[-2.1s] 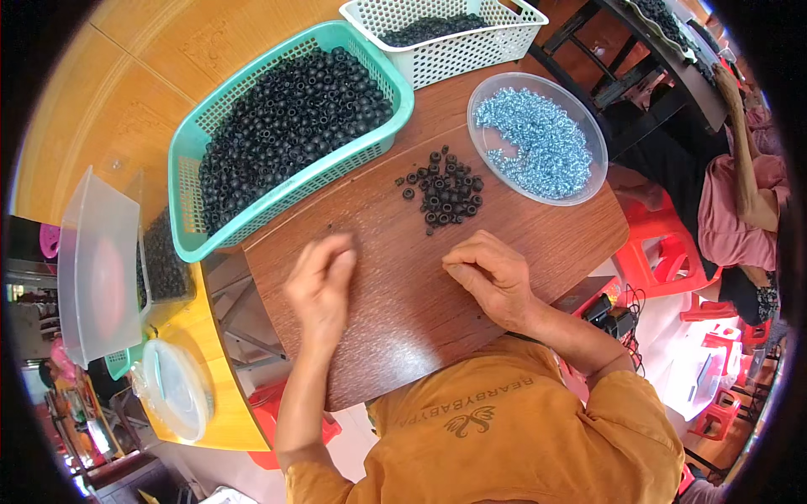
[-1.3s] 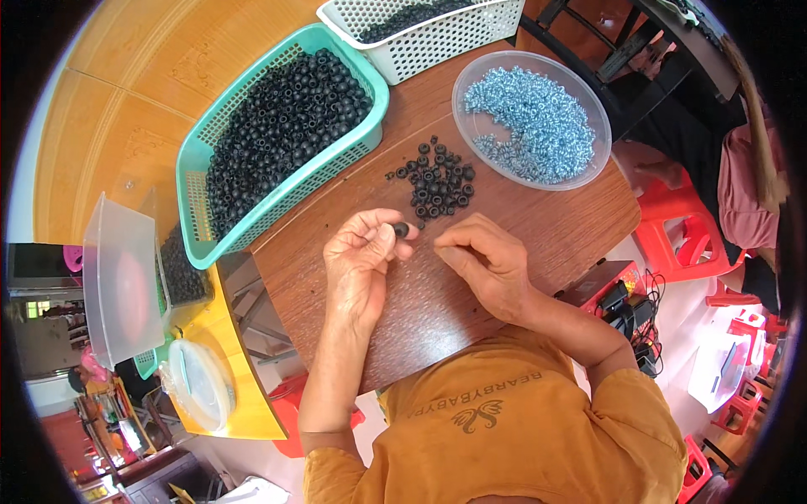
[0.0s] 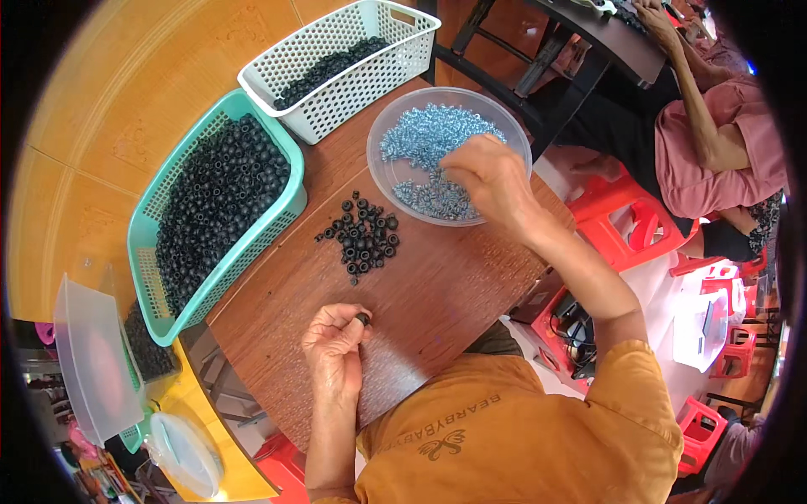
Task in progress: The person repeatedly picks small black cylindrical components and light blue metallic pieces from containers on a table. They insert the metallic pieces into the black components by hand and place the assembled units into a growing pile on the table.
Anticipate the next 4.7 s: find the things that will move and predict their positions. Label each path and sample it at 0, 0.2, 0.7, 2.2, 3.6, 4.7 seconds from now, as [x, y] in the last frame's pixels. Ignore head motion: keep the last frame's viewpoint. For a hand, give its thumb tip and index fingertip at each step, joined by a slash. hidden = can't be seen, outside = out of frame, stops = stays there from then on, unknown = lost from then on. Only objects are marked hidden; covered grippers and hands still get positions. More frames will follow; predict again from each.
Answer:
right hand: [454, 174]/[447, 168] [450, 162]/[437, 158] [423, 160]/[421, 156] [431, 190]/[434, 188] [421, 189]/[424, 180] [416, 173]/[414, 171]

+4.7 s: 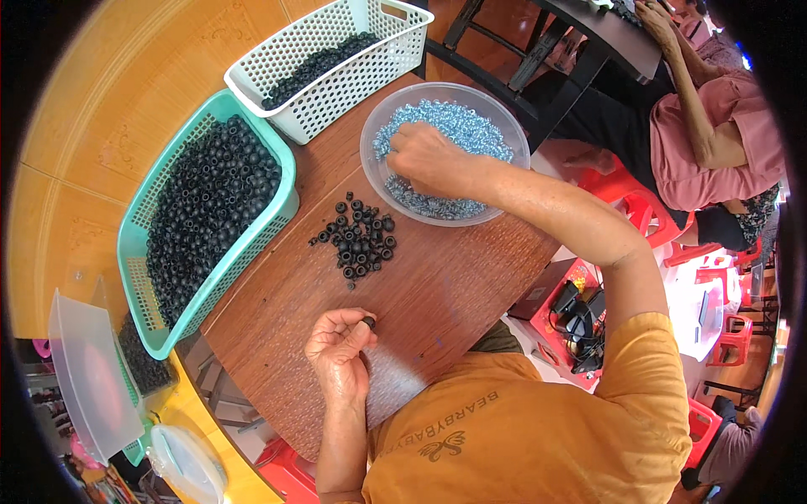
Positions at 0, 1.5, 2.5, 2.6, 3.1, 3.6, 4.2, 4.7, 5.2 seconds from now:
right hand: [410, 171]/[409, 169] [419, 173]/[422, 167] [430, 189]/[429, 182] [445, 188]/[442, 187] [447, 211]/[450, 201] [444, 203]/[448, 199] [452, 201]/[453, 197] [426, 177]/[418, 175] [420, 216]/[421, 209]

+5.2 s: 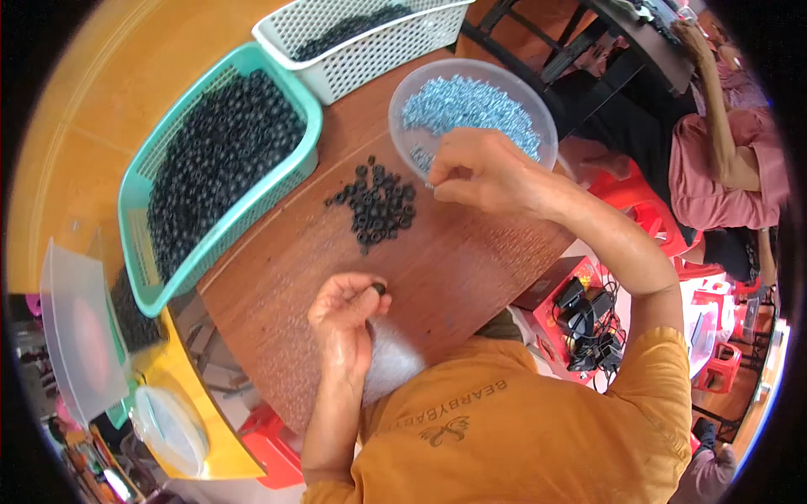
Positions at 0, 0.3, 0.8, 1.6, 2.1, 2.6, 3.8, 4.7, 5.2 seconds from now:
black cylindrical bead: [378, 289] [379, 296] [395, 308] [369, 315] [360, 310] [358, 311] [377, 303] [382, 303] [384, 301]
light blue metallic piece: [429, 185] [394, 299] [385, 305] [371, 315] [361, 309] [359, 310] hidden hidden hidden
small black plug: [364, 249] [364, 249] [364, 249] [364, 249] hidden hidden [380, 302] [385, 298] [388, 297]
left hand: [374, 290]/[365, 281] [377, 300]/[365, 289] [396, 313]/[385, 298] [365, 323]/[360, 305] [355, 315]/[349, 305] [352, 317]/[348, 302] [369, 310]/[361, 300] [376, 311]/[366, 298] [380, 307]/[373, 292]
right hand: [447, 187]/[449, 180] [411, 303]/[408, 288] [415, 311]/[423, 303] [400, 288]/[404, 280] [375, 266]/[378, 262] [402, 278]/[402, 276] [394, 304]/[384, 293] [396, 293]/[389, 289] [395, 301]/[393, 293]

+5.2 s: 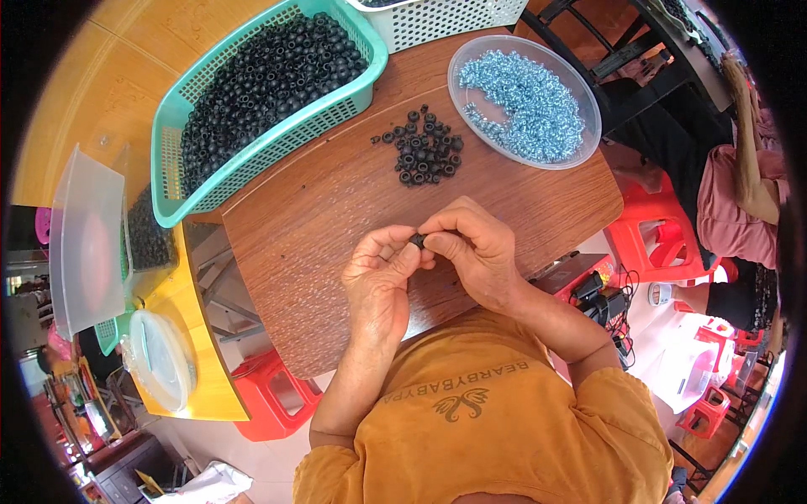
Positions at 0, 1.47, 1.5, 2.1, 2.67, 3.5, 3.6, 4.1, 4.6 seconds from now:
right hand: [429, 243]/[429, 234] [430, 239]/[431, 227] [431, 239]/[431, 227] [433, 239]/[434, 227] [430, 241]/[430, 212] [430, 245]/[431, 228] [430, 245]/[428, 227] [431, 236]/[428, 216] [430, 234]/[435, 224]

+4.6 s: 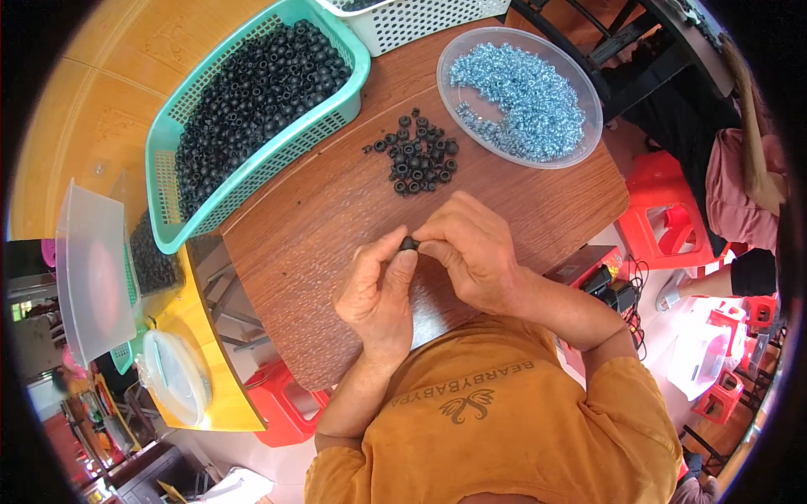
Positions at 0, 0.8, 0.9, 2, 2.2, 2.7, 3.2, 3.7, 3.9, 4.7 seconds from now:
left hand: [409, 254]/[397, 234] [399, 235]/[397, 224] [399, 235]/[398, 224] [405, 239]/[406, 250] [403, 239]/[406, 244] [400, 238]/[403, 228] [405, 246]/[398, 227] [401, 253]/[386, 231] [395, 251]/[381, 230] [389, 239]/[385, 221]
right hand: [427, 247]/[430, 238] [429, 242]/[425, 217] [429, 242]/[427, 217] [423, 255]/[421, 230] [422, 251]/[419, 229] [422, 241]/[412, 221] [413, 234]/[414, 229] [406, 240]/[407, 237] [405, 237]/[405, 242] [419, 248]/[414, 226]

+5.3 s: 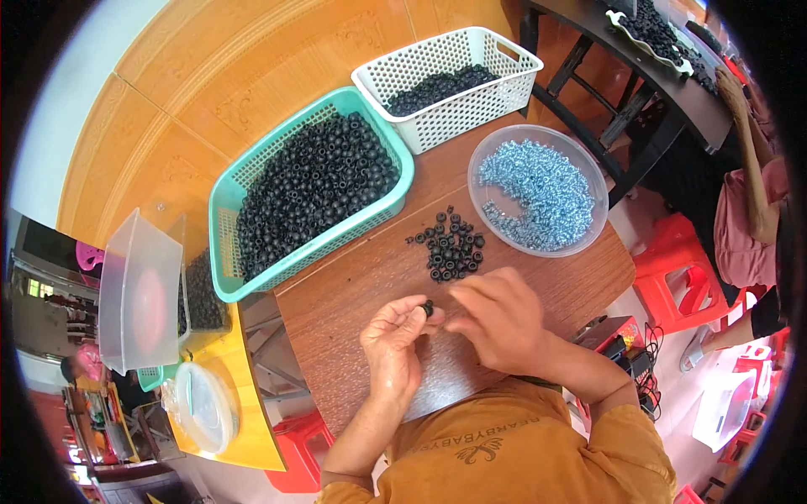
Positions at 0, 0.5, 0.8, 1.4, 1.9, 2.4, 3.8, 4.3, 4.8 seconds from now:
black cylindrical bead: [420, 238] [420, 238] [420, 238] [420, 238] [420, 236] [437, 297] [463, 323] stops
left hand: [424, 307]/[422, 296] [430, 73]/[401, 48] [454, 195]/[455, 174] [406, 250]/[409, 230] [413, 242]/[419, 229] [431, 301]/[432, 286] [456, 323]/[460, 312] stops

